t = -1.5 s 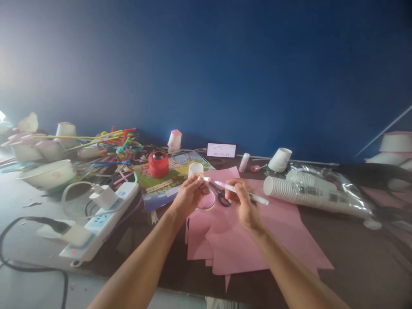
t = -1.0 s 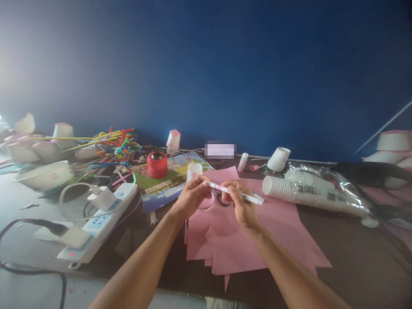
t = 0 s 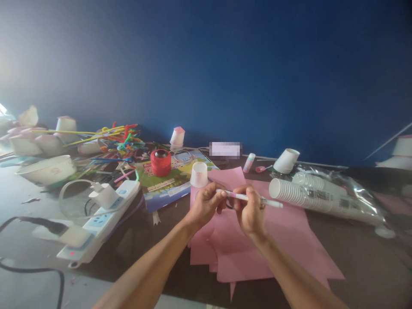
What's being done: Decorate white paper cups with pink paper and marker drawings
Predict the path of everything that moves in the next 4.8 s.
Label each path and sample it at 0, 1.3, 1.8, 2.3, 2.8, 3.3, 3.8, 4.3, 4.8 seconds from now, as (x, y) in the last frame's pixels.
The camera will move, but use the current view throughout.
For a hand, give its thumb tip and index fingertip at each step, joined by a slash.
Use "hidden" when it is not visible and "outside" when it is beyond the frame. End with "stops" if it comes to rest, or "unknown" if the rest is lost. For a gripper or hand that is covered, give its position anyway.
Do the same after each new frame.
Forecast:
white marker with pink band: (250, 198) (217, 167) stops
white marker with teal band: hidden (251, 186) (257, 168) (234, 173) (211, 183) (214, 184) (216, 183) (217, 179) (216, 177)
right hand: (247, 187)/(237, 197) (256, 188)/(252, 183) (259, 178)/(254, 171) (239, 183)/(235, 177) (220, 196)/(220, 206) (220, 196)/(215, 206) (225, 197)/(223, 202) (220, 200)/(220, 199) (219, 200)/(214, 197)

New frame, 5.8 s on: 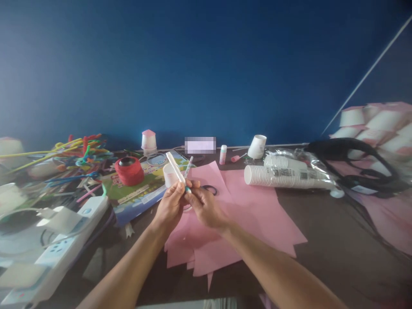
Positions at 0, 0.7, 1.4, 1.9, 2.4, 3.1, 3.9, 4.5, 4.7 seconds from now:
white marker with teal band: (178, 173) (193, 183) (198, 186) (183, 179) (195, 186) (226, 167) (226, 167) (220, 181) (218, 183)
white paper cup with rim cut off: (171, 175) (171, 175) (171, 175) (171, 175) (171, 175) (171, 175) (162, 167) (184, 180) (183, 181)
small white marker cap: hidden (214, 187) (212, 209) (216, 205) (212, 198) (207, 187) hidden hidden hidden
left hand: (172, 178)/(178, 181) (192, 189)/(198, 197) (197, 193)/(201, 205) (183, 184)/(189, 191) (194, 192)/(200, 203) (155, 175)/(154, 175) (160, 170)/(168, 169) (184, 185)/(192, 174) (185, 185)/(192, 174)
right hand: (186, 198)/(184, 207) (214, 176)/(210, 176) (202, 179)/(199, 188) (224, 202)/(223, 202) (205, 178)/(202, 188) (228, 165)/(225, 163) (228, 163)/(220, 159) (214, 177)/(206, 175) (211, 179)/(203, 176)

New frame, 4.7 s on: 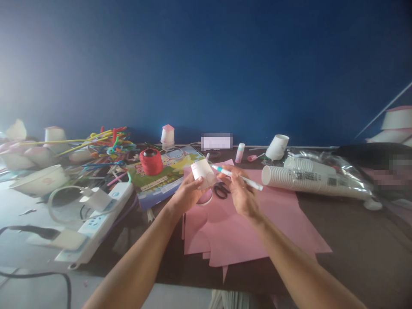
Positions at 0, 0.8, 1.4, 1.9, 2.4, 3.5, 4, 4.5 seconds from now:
white marker with teal band: (238, 178) (236, 184) (233, 186) (236, 184) (240, 181) (237, 183) (241, 180) (236, 186)
left hand: (205, 178)/(211, 168) (202, 176)/(206, 169) (201, 176)/(206, 168) (201, 176)/(205, 167) (199, 175)/(203, 165) (195, 176)/(201, 168) (194, 175)/(202, 166) unknown
right hand: (232, 174)/(223, 170) (224, 179)/(219, 179) (222, 181)/(217, 182) (224, 179)/(219, 179) (228, 176)/(223, 176) (226, 178)/(221, 179) (230, 174)/(225, 176) (225, 180)/(220, 184)

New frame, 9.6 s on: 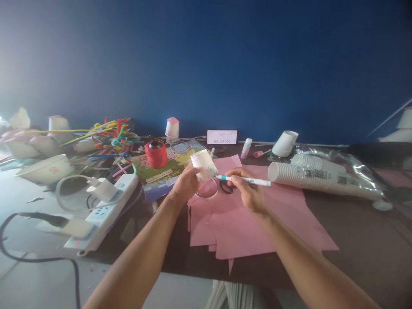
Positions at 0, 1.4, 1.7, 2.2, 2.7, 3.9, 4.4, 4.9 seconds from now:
right hand: (232, 175)/(227, 178) (229, 177)/(221, 174) (227, 177)/(219, 174) (229, 176)/(223, 177) (227, 179)/(221, 176) (234, 172)/(227, 172) (231, 174)/(225, 174) (238, 172)/(230, 170)

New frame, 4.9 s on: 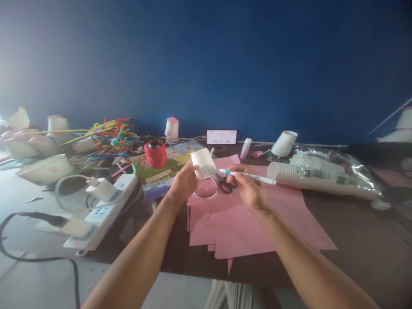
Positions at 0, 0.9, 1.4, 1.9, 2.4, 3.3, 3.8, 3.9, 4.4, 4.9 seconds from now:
white marker with teal band: (248, 176) (245, 176) (248, 175) (248, 175) (248, 175) (237, 188) (250, 174) (248, 175) (240, 177) (239, 178)
right hand: (237, 172)/(230, 170) (235, 171)/(227, 170) (238, 170)/(231, 170) (239, 167)/(235, 157) (243, 170)/(232, 162) (224, 184)/(215, 182) (243, 168)/(238, 156) (240, 168)/(236, 157) (229, 174)/(226, 160) (228, 175)/(224, 162)

